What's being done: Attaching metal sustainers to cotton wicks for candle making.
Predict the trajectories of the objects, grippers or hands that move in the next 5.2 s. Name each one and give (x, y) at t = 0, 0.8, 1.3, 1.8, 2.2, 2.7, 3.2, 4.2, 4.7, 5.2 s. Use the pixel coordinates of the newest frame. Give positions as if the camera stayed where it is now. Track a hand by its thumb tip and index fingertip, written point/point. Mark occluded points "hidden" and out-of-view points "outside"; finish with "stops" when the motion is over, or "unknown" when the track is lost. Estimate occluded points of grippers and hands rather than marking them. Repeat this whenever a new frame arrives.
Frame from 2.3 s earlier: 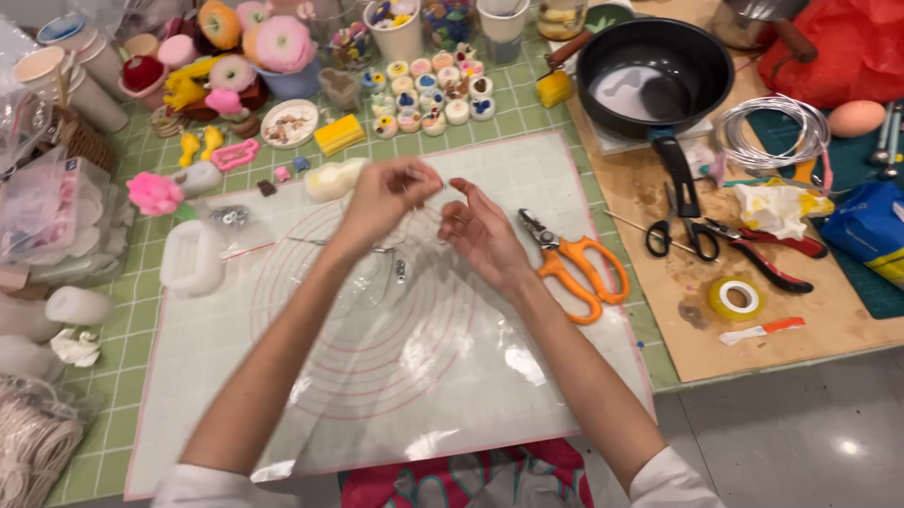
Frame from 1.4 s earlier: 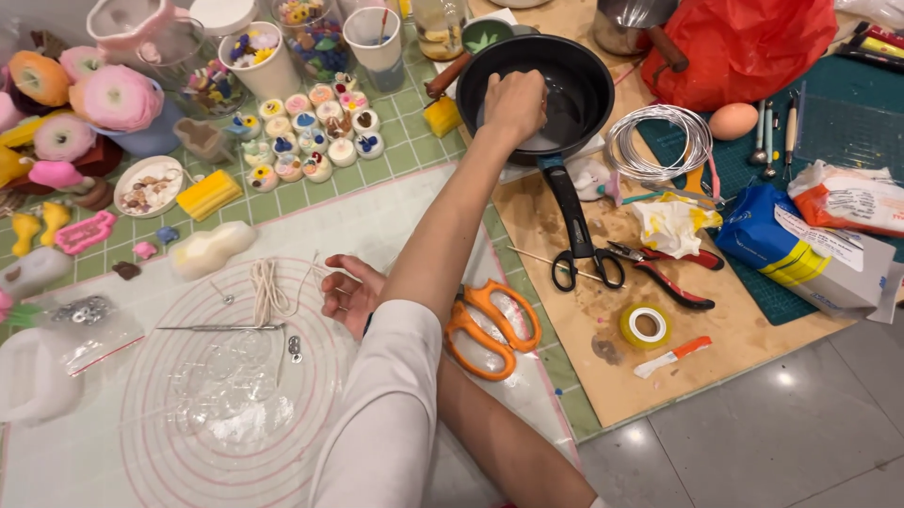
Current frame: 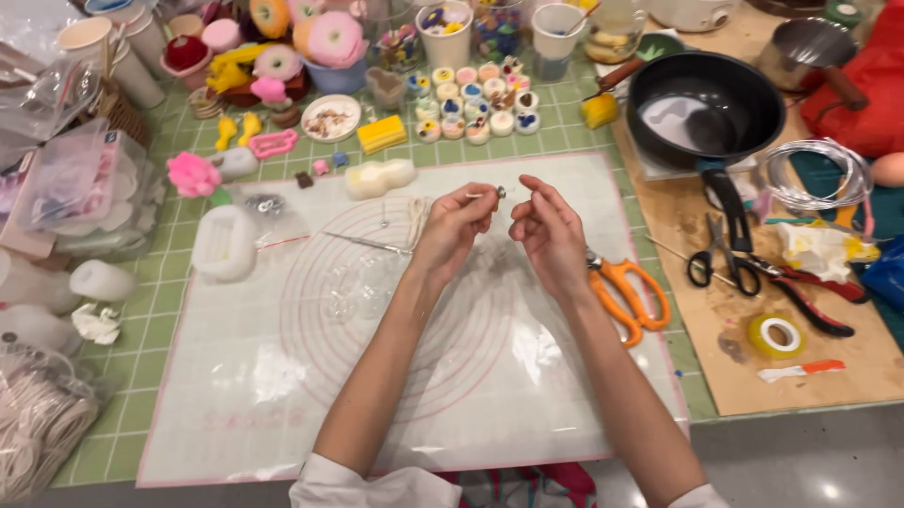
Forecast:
small metal wick sustainer: (500, 192) (496, 224) (494, 228) (494, 234) (495, 233) (496, 229) (494, 224) (498, 221) stops
short cotton wick: (480, 195) (468, 223) (472, 225) (472, 222) (475, 221) (479, 219) stops
left hand: (489, 194)/(497, 192) (475, 225)/(484, 221) (479, 228)/(487, 224) (482, 227)/(491, 228) (483, 227)/(494, 231) (479, 218)/(494, 227) (476, 214)/(489, 223) (484, 221)/(491, 225) stops
right hand: (543, 195)/(524, 178) (515, 220)/(495, 218) (509, 226)/(495, 226) (503, 234)/(499, 239) (507, 230)/(504, 235) (510, 230)/(504, 232) (513, 223)/(498, 222) (501, 229)/(496, 215) (518, 217)/(503, 213) (522, 216)/(506, 215)

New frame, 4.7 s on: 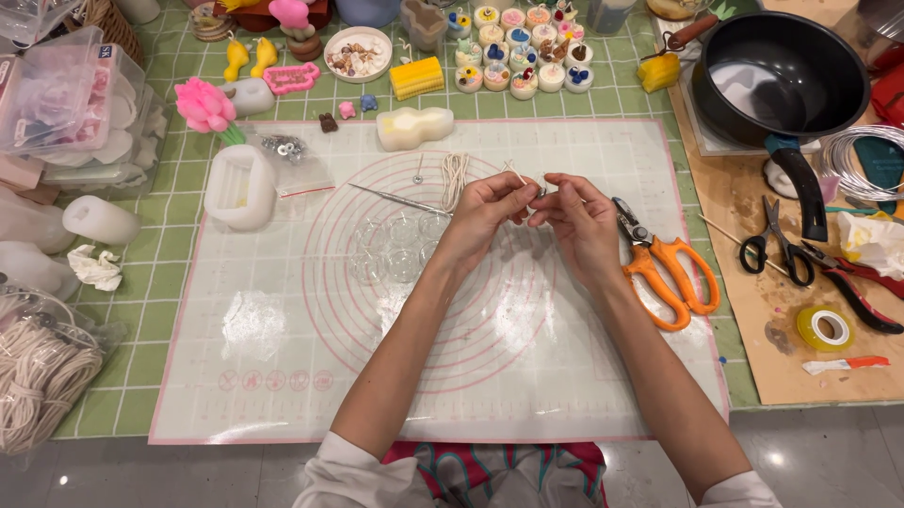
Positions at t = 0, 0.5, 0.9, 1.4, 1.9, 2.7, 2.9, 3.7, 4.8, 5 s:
small metal wick sustainer: (544, 190) (544, 186) (540, 189) (541, 188) (540, 190) (539, 188) (541, 190) hidden (404, 186) (404, 186)
short cotton wick: (527, 182) (526, 181) (527, 184) (528, 187) (526, 183) (528, 185) hidden hidden (409, 172) (409, 172)
left hand: (529, 188)/(533, 196) (529, 185)/(535, 190) (532, 191)/(533, 186) (532, 191)/(530, 186) (536, 191)/(533, 193) (530, 190)/(528, 186) (527, 192)/(532, 184) (501, 166)/(501, 170) (461, 226)/(466, 219) (471, 227)/(463, 221)
right hand: (565, 187)/(547, 181) (567, 186)/(548, 184) (550, 188)/(532, 193) (555, 186)/(532, 191) (552, 194)/(534, 190) (563, 183)/(536, 189) (549, 193)/(530, 196) (542, 194)/(532, 195) (525, 210)/(528, 203) (491, 238)/(483, 222)

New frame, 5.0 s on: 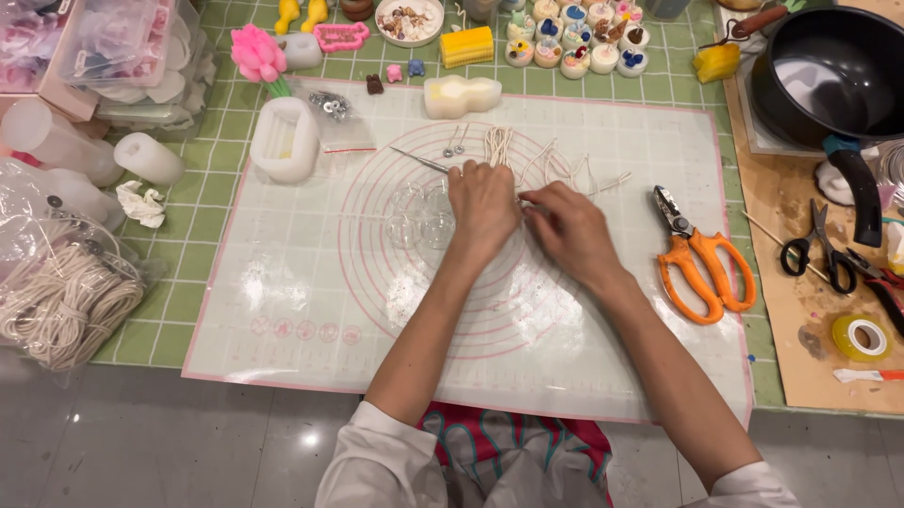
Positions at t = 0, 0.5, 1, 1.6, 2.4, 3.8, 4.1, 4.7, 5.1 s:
small metal wick sustainer: hidden hidden hidden hidden (666, 143) hidden hidden (627, 155) (623, 160)
long cotton wick string: (605, 185) (605, 185) (605, 185) (605, 185) (605, 185) (621, 164) (620, 192) (605, 173) (609, 197)
left hand: (510, 200)/(502, 193) (399, 114)/(396, 116) (562, 177)/(564, 172) (552, 186)/(549, 183) (476, 129)/(478, 126) (614, 153)/(618, 147) (566, 140)/(575, 134) (579, 147)/(590, 137) (572, 151)/(575, 132)
right hand: (532, 212)/(526, 195) (520, 218)/(519, 209) (563, 189)/(561, 185) (562, 188)/(559, 186) (677, 143)/(665, 129) (671, 146)/(654, 142) (648, 152)/(632, 152) (645, 151)/(626, 153) (638, 157)/(619, 159)

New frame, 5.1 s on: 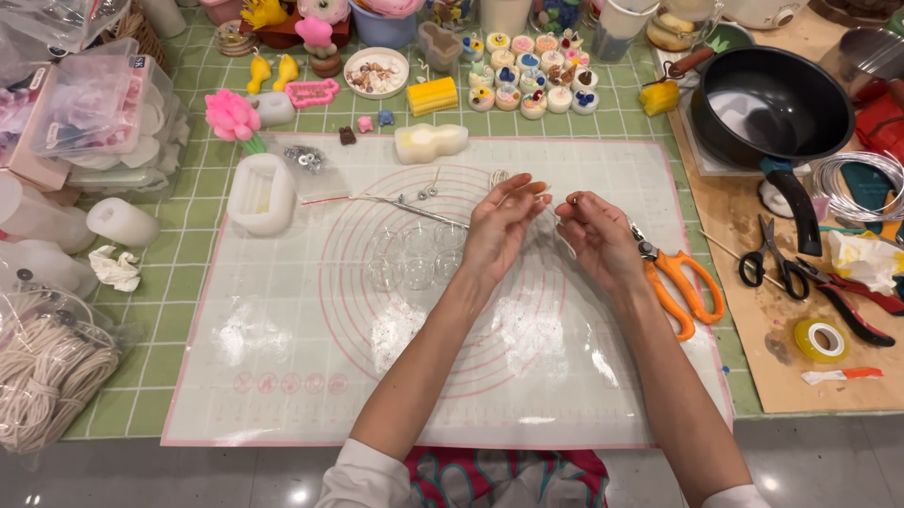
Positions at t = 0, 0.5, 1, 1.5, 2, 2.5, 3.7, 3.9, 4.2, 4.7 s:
small metal wick sustainer: (575, 202) (580, 201) (578, 200) (571, 204) (560, 208) (567, 202) (566, 206) (566, 206) (564, 207) (563, 216)
long cotton wick string: (565, 237) (568, 237) (544, 206) (544, 213) (539, 216) (533, 229) (555, 244) (554, 245) (550, 247) (549, 252)
left hand: (527, 197)/(529, 178) (534, 216)/(554, 202) (535, 228)/(542, 220) (533, 207)/(535, 201) (524, 193)/(526, 194) (525, 196)/(532, 194) (558, 217)/(563, 215) (557, 217)/(563, 212) (555, 216)/(561, 210) (554, 223)/(558, 219)
right hand: (587, 199)/(571, 202) (594, 198)/(579, 201) (589, 197)/(576, 202) (581, 203)/(570, 207) (569, 210)/(559, 212) (577, 203)/(563, 203) (578, 206)/(565, 199) (577, 206)/(564, 199) (572, 209)/(558, 199) (565, 219)/(558, 210)

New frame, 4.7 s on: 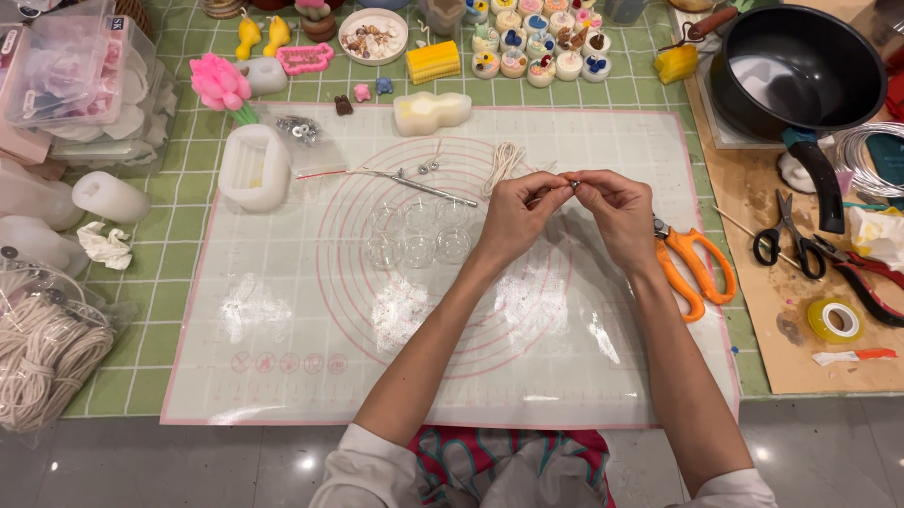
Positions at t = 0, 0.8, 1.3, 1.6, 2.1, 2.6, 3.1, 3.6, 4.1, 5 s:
orange-handled scissors: (686, 258) (686, 258) (686, 258) (686, 258) (686, 258) (686, 258) (667, 243) (689, 218) (607, 243) (612, 243)
small metal wick sustainer: (575, 183) (570, 186) (578, 184) (576, 188) (573, 193) (569, 199) (549, 169) (549, 162) (569, 176) (574, 178)
long cotton wick string: (560, 222) (557, 230) (565, 216) (570, 224) (576, 223) (580, 228) (572, 203) (575, 200) hidden hidden
left hand: (566, 191)/(570, 186) (564, 191)/(570, 194) (562, 182)/(563, 166) (569, 194)/(577, 190) (557, 179)/(559, 186) (557, 198)/(569, 188) (541, 170)/(541, 174) (543, 166)/(542, 169) (563, 177)/(560, 176) (566, 179)/(566, 182)
right hand: (577, 187)/(570, 177) (574, 189)/(567, 178) (589, 178)/(573, 175) (577, 196)/(562, 196) (575, 196)/(558, 205) (579, 194)/(567, 204) (667, 268)/(704, 226) (670, 253)/(656, 209) (652, 188)/(569, 243) (662, 193)/(583, 248)

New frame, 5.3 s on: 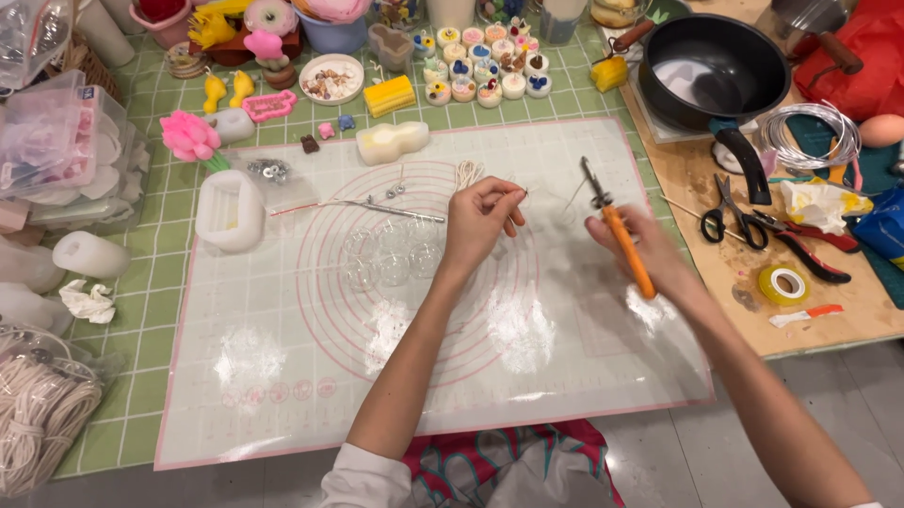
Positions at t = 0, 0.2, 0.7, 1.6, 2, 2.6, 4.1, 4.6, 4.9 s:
orange-handled scissors: (616, 226) (628, 228) (651, 226) stops
small metal wick sustainer: (525, 192) (529, 193) (548, 186) hidden hidden hidden (528, 154) (527, 164) (527, 167)
left hand: (520, 193)/(523, 196) (521, 195)/(524, 199) (541, 186)/(542, 189) (636, 79)/(639, 73) (720, 52)/(723, 49) (719, 66)/(727, 53) (513, 159)/(525, 157) (512, 170)/(523, 165) (512, 171)/(523, 167)
right hand: (609, 212)/(598, 241) (619, 246)/(647, 198) (557, 187)/(553, 185) (649, 94)/(637, 100) (658, 117)/(639, 118) (647, 117)/(646, 103) (527, 164)/(520, 150) (534, 172)/(525, 154) (537, 173)/(526, 159)

